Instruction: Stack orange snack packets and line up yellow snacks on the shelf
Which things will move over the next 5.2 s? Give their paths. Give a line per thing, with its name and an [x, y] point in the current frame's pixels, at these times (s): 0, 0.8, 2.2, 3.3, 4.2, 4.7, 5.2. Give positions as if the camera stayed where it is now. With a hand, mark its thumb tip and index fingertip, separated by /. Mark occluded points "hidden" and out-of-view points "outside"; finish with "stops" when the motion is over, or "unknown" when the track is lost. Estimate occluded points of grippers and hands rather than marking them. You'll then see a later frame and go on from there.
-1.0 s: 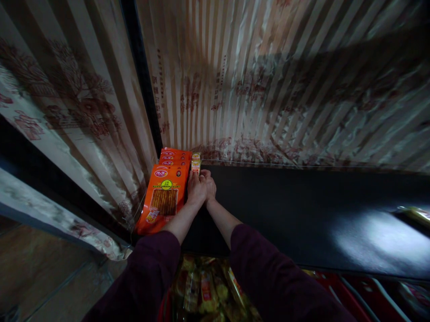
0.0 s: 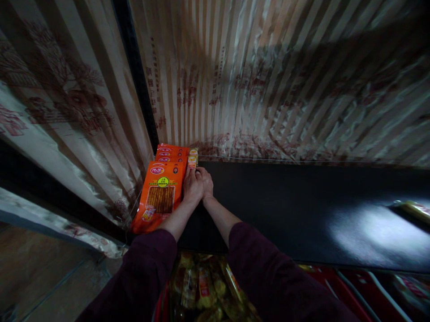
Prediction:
left hand: [195, 176]/[196, 166] [196, 176]/[196, 169] [208, 227]/[211, 213] [212, 301]/[218, 287] [203, 298]/[207, 292] [202, 301]/[204, 282] unknown
right hand: [196, 174]/[193, 171] [197, 175]/[193, 172] [209, 223]/[200, 210] [213, 296]/[203, 279] [209, 298]/[200, 274] [211, 300]/[202, 269] [211, 293]/[206, 268]

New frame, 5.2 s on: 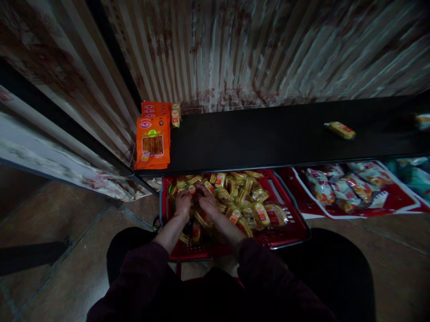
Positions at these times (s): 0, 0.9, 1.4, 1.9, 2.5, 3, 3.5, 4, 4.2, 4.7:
yellow snack packet with red label: [191, 190] [193, 190] [196, 190] [197, 188] [200, 186] [200, 187] [201, 192] [202, 191] [203, 188] [204, 182]
right hand: [198, 195]/[195, 185] [200, 194]/[197, 186] [202, 192]/[201, 185] [200, 194]/[203, 187] [201, 194]/[203, 186] [201, 195]/[202, 186] [206, 196]/[204, 186] [206, 195]/[205, 186] [208, 194]/[207, 185] [208, 190]/[209, 181]

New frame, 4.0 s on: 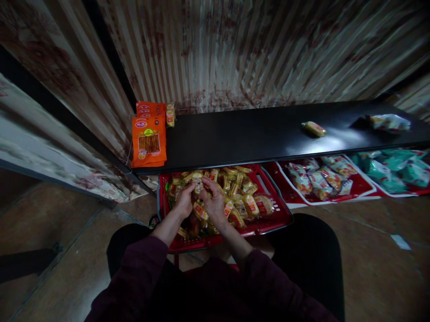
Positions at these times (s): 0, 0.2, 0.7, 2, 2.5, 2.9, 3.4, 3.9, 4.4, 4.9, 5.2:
yellow snack packet with red label: [198, 185] [199, 182] [200, 176] [197, 176] [201, 174] [201, 174] [197, 168] [191, 155] [185, 143] [180, 131] [178, 128]
left hand: [197, 183]/[199, 182] [196, 182]/[200, 178] [198, 181]/[198, 175] [200, 182]/[194, 175] [200, 188]/[197, 174] [198, 185]/[194, 171] [194, 180]/[193, 170] [188, 167]/[189, 158] [182, 154]/[182, 145] [179, 141]/[179, 133] [177, 136]/[177, 130]
right hand: [202, 188]/[201, 180] [204, 187]/[203, 179] [204, 183]/[204, 175] [201, 184]/[201, 175] [203, 179]/[201, 173] [204, 177]/[203, 169] [200, 176]/[201, 168] [194, 163]/[194, 155] [187, 151]/[187, 142] [183, 139]/[183, 131] [181, 137]/[180, 128]

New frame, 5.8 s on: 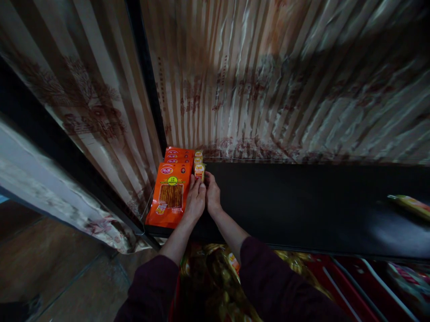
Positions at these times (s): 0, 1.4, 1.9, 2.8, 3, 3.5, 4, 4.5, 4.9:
left hand: [202, 184]/[201, 178] [201, 183]/[200, 176] [201, 183]/[200, 177] [201, 183]/[200, 176] [201, 183]/[200, 176] [201, 184]/[201, 176] [206, 189]/[206, 180] [217, 218]/[219, 207] [227, 260]/[229, 241]
right hand: [203, 183]/[203, 173] [200, 182]/[200, 173] [199, 184]/[198, 172] [201, 183]/[197, 172] [201, 184]/[197, 173] [201, 184]/[198, 173] [204, 187]/[199, 178] [217, 216]/[210, 202] [225, 252]/[216, 230]

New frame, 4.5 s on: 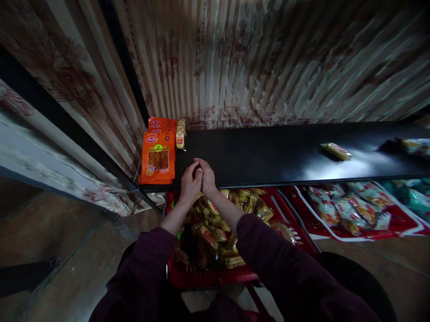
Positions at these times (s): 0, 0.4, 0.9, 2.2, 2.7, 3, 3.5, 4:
left hand: [199, 169]/[200, 162] [205, 192]/[206, 182] [212, 209]/[217, 202] [208, 212]/[210, 199] [208, 207]/[204, 200] [207, 206]/[204, 202] [209, 208]/[207, 204] [209, 204]/[207, 201]
right hand: [199, 169]/[193, 159] [204, 191]/[198, 178] [214, 210]/[209, 196] [218, 206]/[212, 198] [215, 206]/[210, 198] [215, 208]/[213, 198] [220, 209]/[218, 201] [220, 208]/[220, 200]

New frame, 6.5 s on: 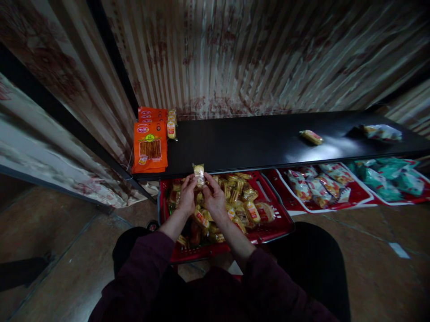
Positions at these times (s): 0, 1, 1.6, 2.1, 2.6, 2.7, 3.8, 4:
yellow snack packet with red label: [199, 175] [197, 173] [199, 172] [198, 171] [200, 170] [200, 169] [193, 161] [191, 160]
left hand: [198, 177]/[197, 176] [198, 177]/[197, 174] [200, 177]/[197, 171] [202, 178]/[195, 173] [199, 179]/[200, 171] [200, 179]/[200, 171] [194, 173]/[191, 163] [191, 171]/[189, 162]
right hand: [204, 185]/[204, 173] [205, 186]/[199, 176] [205, 183]/[201, 175] [201, 181]/[200, 173] [201, 179]/[201, 170] [202, 179]/[202, 169] [197, 168]/[195, 162] [196, 167]/[194, 161]

